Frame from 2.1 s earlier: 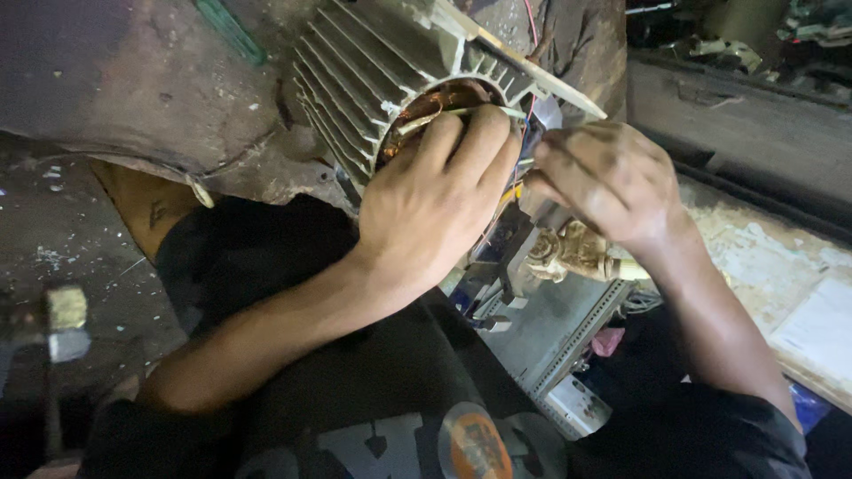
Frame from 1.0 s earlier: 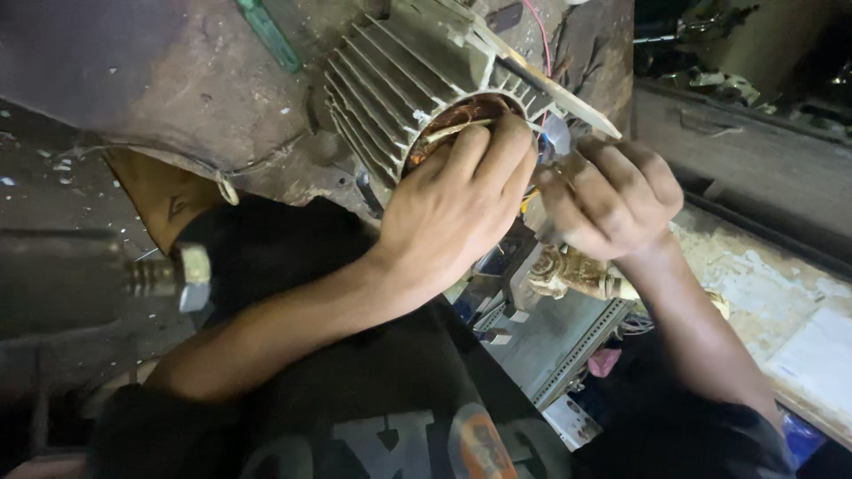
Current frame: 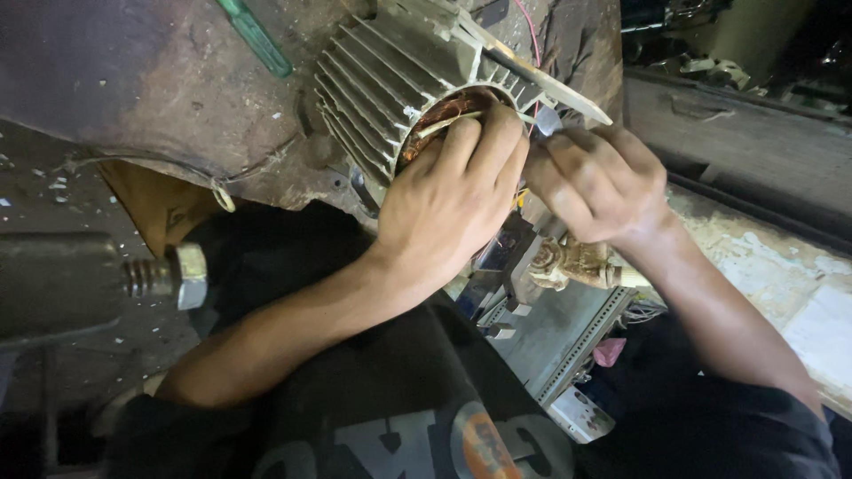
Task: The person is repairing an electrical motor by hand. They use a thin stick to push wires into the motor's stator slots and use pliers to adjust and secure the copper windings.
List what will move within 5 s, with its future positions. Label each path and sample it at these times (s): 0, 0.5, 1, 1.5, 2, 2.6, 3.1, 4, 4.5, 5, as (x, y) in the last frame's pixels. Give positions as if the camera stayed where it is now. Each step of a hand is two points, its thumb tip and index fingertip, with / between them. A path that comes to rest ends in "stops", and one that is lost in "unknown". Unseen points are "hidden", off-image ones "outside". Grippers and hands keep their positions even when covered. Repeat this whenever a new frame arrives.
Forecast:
blue lead wire: (539, 118) (543, 125) (499, 183) (468, 168) (482, 177) (510, 195) (488, 194) (509, 115) (487, 204) (496, 159)
long white insulating sleeve: (450, 121) (448, 123) (428, 97) (415, 71) (419, 71) (432, 94) (429, 103) (430, 103) (423, 104) (455, 110)
left hand: (493, 155)/(494, 118) (498, 161)/(502, 125) (494, 146)/(498, 122) (497, 123)/(491, 109) (490, 128)/(493, 99) (494, 145)/(492, 125) (499, 143)/(486, 130) (499, 142)/(485, 135) (495, 141)/(488, 131) (487, 173)/(506, 128)
right hand: (542, 160)/(543, 160) (532, 169)/(550, 151) (538, 150)/(528, 144) (508, 112)/(496, 104) (511, 132)/(516, 109) (538, 156)/(554, 138) (500, 149)/(509, 137) (495, 157)/(499, 143) (528, 154)/(526, 141) (513, 180)/(533, 165)

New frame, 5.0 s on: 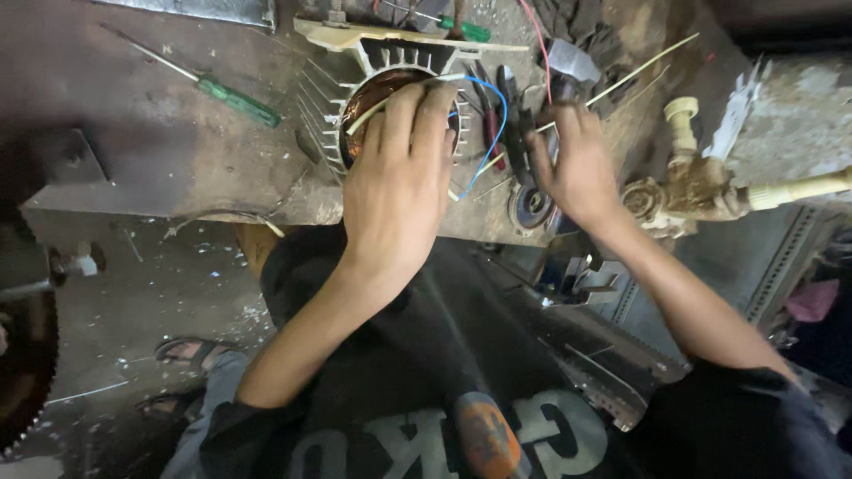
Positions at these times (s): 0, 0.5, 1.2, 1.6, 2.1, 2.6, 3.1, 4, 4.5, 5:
black-handled cutting pliers: (519, 133) (527, 140) (502, 199) (499, 193) (495, 201) (521, 124) (516, 136) stops
blue lead wire: (503, 120) (498, 144) (500, 156) (502, 154) (504, 151) (493, 150) (479, 138) (513, 119) (468, 129) (521, 126)
short white insulating sleeve: (453, 194) (453, 194) (453, 194) (453, 194) (453, 194) (453, 194) (453, 194) (520, 141) (534, 160) hidden
long white insulating sleeve: (393, 97) (421, 108) (423, 122) (423, 119) (421, 118) (462, 80) hidden hidden (468, 103) (459, 87)
left hand: (450, 139)/(444, 93) (456, 151)/(465, 111) (472, 157)/(461, 146) (465, 154)/(462, 140) (466, 147)/(462, 137) (440, 158)/(464, 107) (450, 145)/(482, 112) (446, 143)/(461, 124) (449, 149)/(465, 128) (454, 144)/(457, 128)
right hand: (528, 133)/(544, 111) (530, 165)/(534, 148) (486, 220)/(501, 217) (479, 214)/(499, 190) (479, 213)/(504, 191) (507, 141)/(528, 138) (476, 221)/(467, 197) (532, 157)/(545, 151) (532, 177)/(534, 153) (492, 173)/(502, 148)

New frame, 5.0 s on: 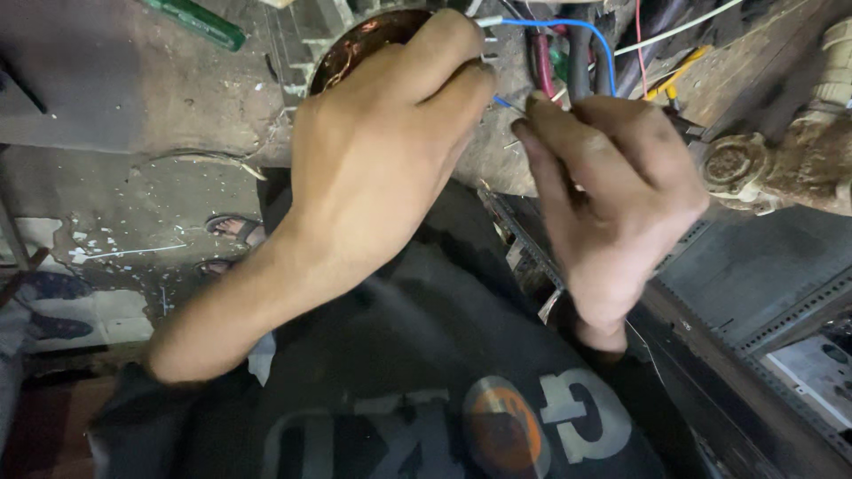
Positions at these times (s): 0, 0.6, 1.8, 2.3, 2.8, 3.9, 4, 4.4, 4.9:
blue lead wire: (602, 40) (633, 58) hidden hidden hidden outside outside outside outside
short white insulating sleeve: hidden hidden hidden hidden (470, 86) (423, 103) (433, 94) (482, 53) (444, 61)
long white insulating sleeve: (489, 21) outside hidden hidden hidden hidden hidden (215, 102) (215, 102)
left hand: (470, 110)/(475, 91) (460, 101)/(472, 63) (462, 109)/(458, 115) unknown
right hand: (524, 144)/(543, 116) (522, 115)/(536, 101) (578, 95)/(579, 77) (548, 96)/(531, 82) (510, 127)/(485, 121) (446, 126)/(415, 94) (458, 128)/(446, 85) (498, 95)/(520, 57) (445, 94)/(462, 53)

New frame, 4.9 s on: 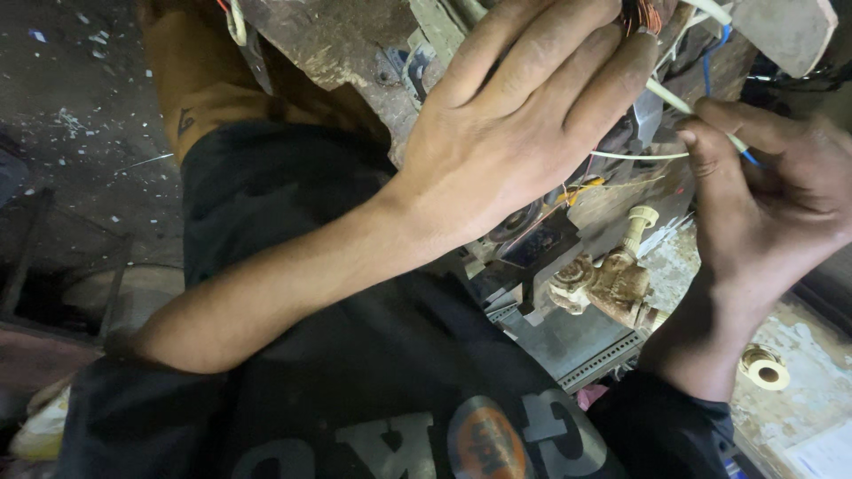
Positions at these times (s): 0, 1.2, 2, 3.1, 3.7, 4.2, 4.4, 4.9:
blue lead wire: (707, 73) (795, 53) hidden (730, 88) (803, 174) outside outside (839, 175)
short white insulating sleeve: (692, 113) (705, 96) (681, 96) (710, 94) (710, 94) hidden hidden hidden
long white insulating sleeve: (708, 9) (708, 9) (708, 9) (708, 9) (735, 115) (814, 101) (811, 95) (804, 82)
left hand: (567, 99)/(610, 37) (643, 158)/(698, 121) (626, 186)/(673, 170) (675, 207)/(712, 208) (703, 216)/(784, 197) outside outside outside
right hand: (689, 136)/(721, 117) (758, 130)/(791, 95) (716, 113)/(755, 112) (701, 137)/(815, 41) (790, 180)/(830, 162) outside (839, 159)/(851, 153) (809, 126)/(822, 122)

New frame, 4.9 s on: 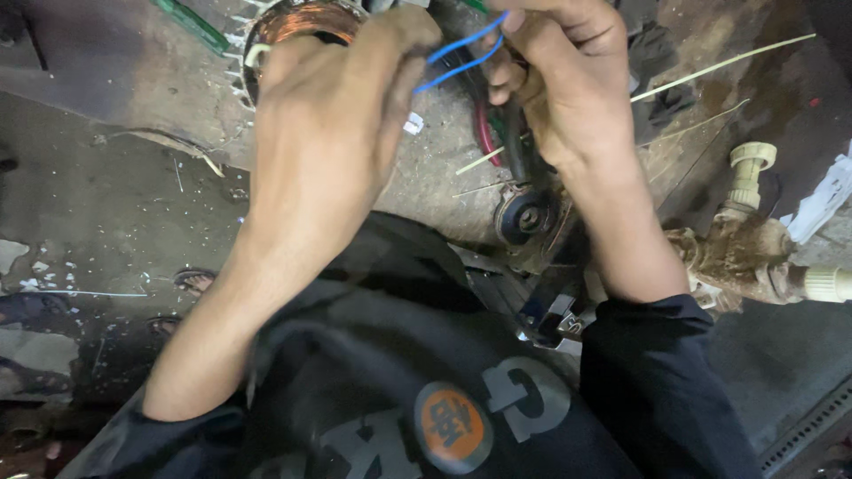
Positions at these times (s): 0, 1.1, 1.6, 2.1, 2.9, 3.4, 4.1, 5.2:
blue lead wire: (473, 47) (429, 67) (384, 71) (371, 70) (388, 42) hidden hidden (422, 65)
long white insulating sleeve: (258, 52) (250, 43) (223, 33) (223, 23) (227, 36) (231, 38) (236, 40) (297, 26)
left hand: (408, 68)/(416, 50) (401, 94)/(383, 94) (356, 88)/(345, 86) (361, 80)/(340, 74) (340, 78)/(346, 59) (355, 72)/(356, 81) (372, 95)/(374, 83) (374, 95)/(323, 39)
right hand: (516, 16)/(501, 12) (451, 77)/(443, 43) (406, 71)/(399, 49) (403, 74)/(384, 48) (436, 53)/(418, 36) (436, 76)/(428, 46) (421, 69)/(425, 47) (467, 61)/(461, 42)

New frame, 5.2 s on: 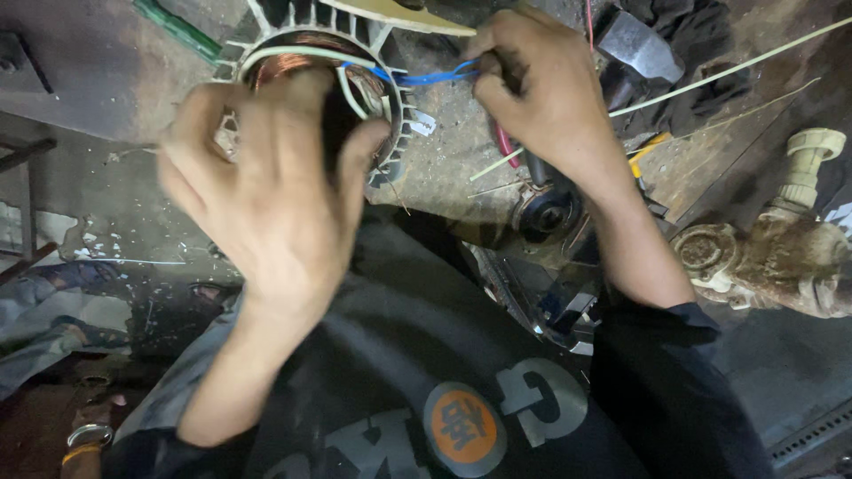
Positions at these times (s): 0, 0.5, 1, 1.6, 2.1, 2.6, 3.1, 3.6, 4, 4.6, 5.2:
blue lead wire: (433, 76) (400, 77) (409, 89) (431, 105) (444, 78) (409, 82) (401, 71) (395, 59) (404, 65) (396, 63) (396, 68)
short white insulating sleeve: (350, 96) (362, 103) (364, 97) (365, 89) (384, 117) (362, 89) (384, 90) (369, 70) (368, 91) stops
long white insulating sleeve: (286, 51) (292, 51) (292, 51) (292, 51) (292, 51) (292, 51) (292, 51) (292, 51) (292, 51) (331, 48) (330, 39)
left hand: (373, 136)/(310, 83) (370, 150)/(339, 106) (368, 152)/(370, 99) (392, 145)/(391, 109) (402, 141)/(388, 95) (394, 142)/(383, 104) (373, 155)/(364, 131) (378, 178)/(361, 128) (262, 183)/(211, 135) (230, 72)/(230, 43) (245, 71)/(222, 27)
right hand: (485, 71)/(477, 48) (420, 105)/(417, 67) (424, 79)/(411, 53) (450, 110)/(437, 79) (477, 66)/(482, 52) (419, 93)/(426, 64) (413, 85)/(405, 40) (415, 76)/(399, 41) (386, 106)/(395, 46) (373, 117)/(393, 51) (362, 128)/(397, 40)

